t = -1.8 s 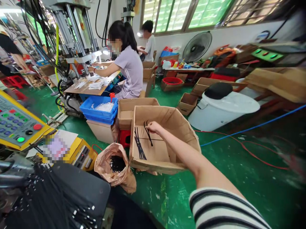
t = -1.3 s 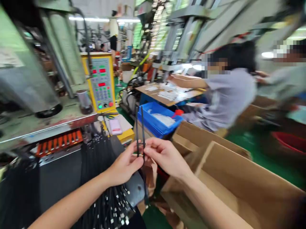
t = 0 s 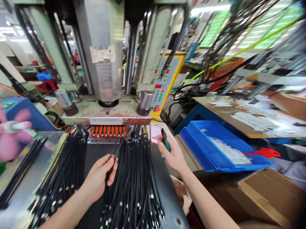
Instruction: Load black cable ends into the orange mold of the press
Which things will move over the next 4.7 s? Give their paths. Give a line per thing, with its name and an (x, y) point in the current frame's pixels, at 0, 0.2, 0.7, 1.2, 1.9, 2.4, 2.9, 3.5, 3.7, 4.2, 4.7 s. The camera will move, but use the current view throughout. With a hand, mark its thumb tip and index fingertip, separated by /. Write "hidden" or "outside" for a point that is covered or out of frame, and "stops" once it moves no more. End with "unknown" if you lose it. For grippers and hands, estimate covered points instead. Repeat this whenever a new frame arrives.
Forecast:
joined pair of black cables: (112, 160) (110, 169) (98, 184) (95, 173) (100, 170) (96, 171) (95, 173) (93, 177) (93, 174) (98, 181) (96, 183)
green-handled cutting pliers: (142, 141) (138, 166) (114, 178) (113, 173) (110, 171) (111, 169) (111, 171) (120, 175) (117, 175) (113, 177) (115, 178)
left hand: (114, 161)/(113, 164) (113, 168)/(111, 171) (100, 182)/(99, 190) (95, 175)/(95, 187) (97, 174)/(101, 179) (100, 173)/(102, 177) (101, 176)/(101, 172) (98, 180)/(98, 188) (95, 176)/(97, 172) (101, 181)/(106, 171) (103, 182)/(107, 174)

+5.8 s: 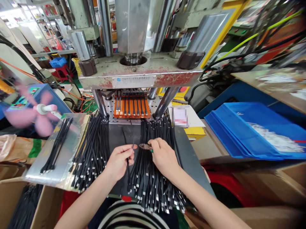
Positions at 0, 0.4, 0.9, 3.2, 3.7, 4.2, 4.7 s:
right hand: (152, 147)/(148, 145) (151, 149)/(148, 145) (154, 150)/(149, 144) (139, 90)/(141, 86) (140, 91)/(144, 88) (136, 94)/(138, 95) (139, 95)/(134, 97)

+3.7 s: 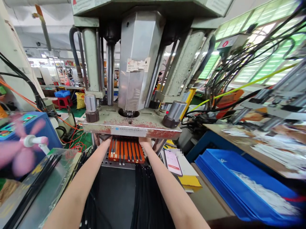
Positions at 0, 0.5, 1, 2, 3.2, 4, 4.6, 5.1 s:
bunch of molded black cables: (125, 148) (125, 144) (128, 151) (112, 198) (37, 189) stops
pair of flat black cables: hidden hidden hidden hidden outside (89, 192) (114, 149) (112, 154)
right hand: (136, 133)/(139, 130) (133, 136)/(134, 137) (136, 142)/(131, 141) unknown

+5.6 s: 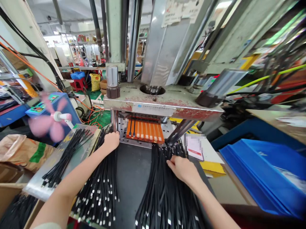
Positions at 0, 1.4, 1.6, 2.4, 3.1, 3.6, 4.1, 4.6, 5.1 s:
pair of flat black cables: hidden (149, 119) (143, 123) (138, 131) (153, 123) stops
pair of flat black cables: hidden hidden hidden hidden (141, 148) (167, 143) (164, 120) (153, 125) (150, 131)
left hand: (118, 135)/(117, 136) (147, 119)/(151, 115) (140, 136)/(145, 131) (143, 118)/(143, 116) (126, 135)/(126, 139) (166, 132)/(160, 139) (164, 117)/(166, 112) (148, 145)/(153, 136) (155, 115)/(154, 114)
right hand: (170, 161)/(175, 166) (141, 122)/(141, 125) (141, 120)/(140, 123) (142, 129)/(142, 129) (139, 154)/(140, 158) (151, 149)/(148, 152) (150, 124)/(149, 128) (150, 119)/(149, 122) (150, 128)/(152, 123)

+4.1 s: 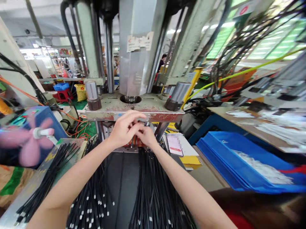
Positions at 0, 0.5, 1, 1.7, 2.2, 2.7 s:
pair of flat black cables: (141, 127) (135, 132) (134, 137) (134, 134) stops
pair of flat black cables: hidden hidden hidden hidden (146, 161) (143, 150)
left hand: (140, 125)/(141, 120) (134, 151)/(138, 142) (137, 122)/(136, 121) (122, 157)/(120, 157) (132, 151)/(130, 154) (148, 142)/(146, 147)
right hand: (133, 131)/(133, 135) (133, 126)/(133, 129) (135, 135)/(136, 129) (154, 163)/(158, 169) (152, 166)/(153, 172) (139, 165)/(138, 168)

